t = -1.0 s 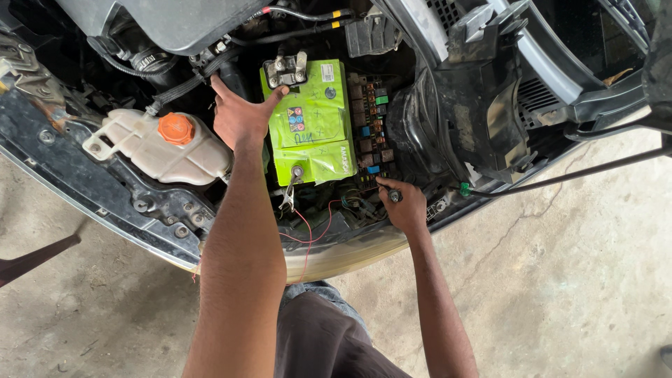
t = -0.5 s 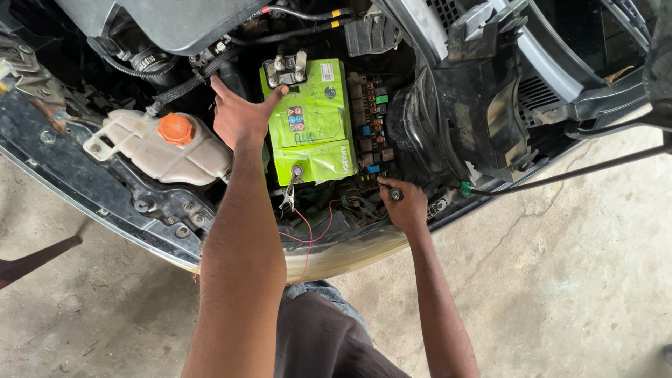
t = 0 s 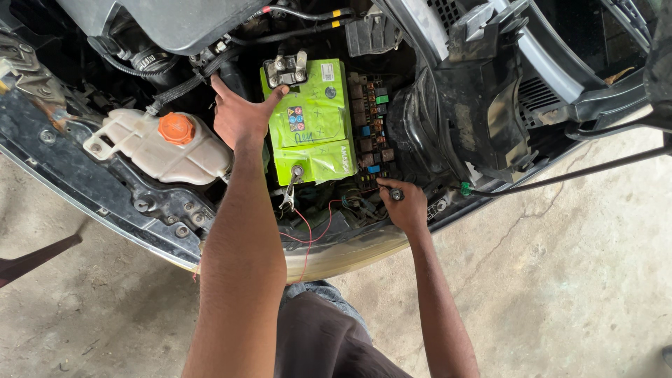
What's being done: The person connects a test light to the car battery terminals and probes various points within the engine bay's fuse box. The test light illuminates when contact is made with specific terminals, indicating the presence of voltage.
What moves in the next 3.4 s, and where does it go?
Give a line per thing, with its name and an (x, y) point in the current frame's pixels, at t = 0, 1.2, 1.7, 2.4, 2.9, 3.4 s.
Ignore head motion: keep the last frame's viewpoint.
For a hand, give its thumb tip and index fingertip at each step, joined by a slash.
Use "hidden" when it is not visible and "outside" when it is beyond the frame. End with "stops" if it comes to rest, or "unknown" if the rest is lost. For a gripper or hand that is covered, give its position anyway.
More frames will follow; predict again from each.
right hand: (381, 190)/(379, 181) (383, 186)/(382, 178) (384, 187)/(382, 179) (391, 183)/(388, 173) stops

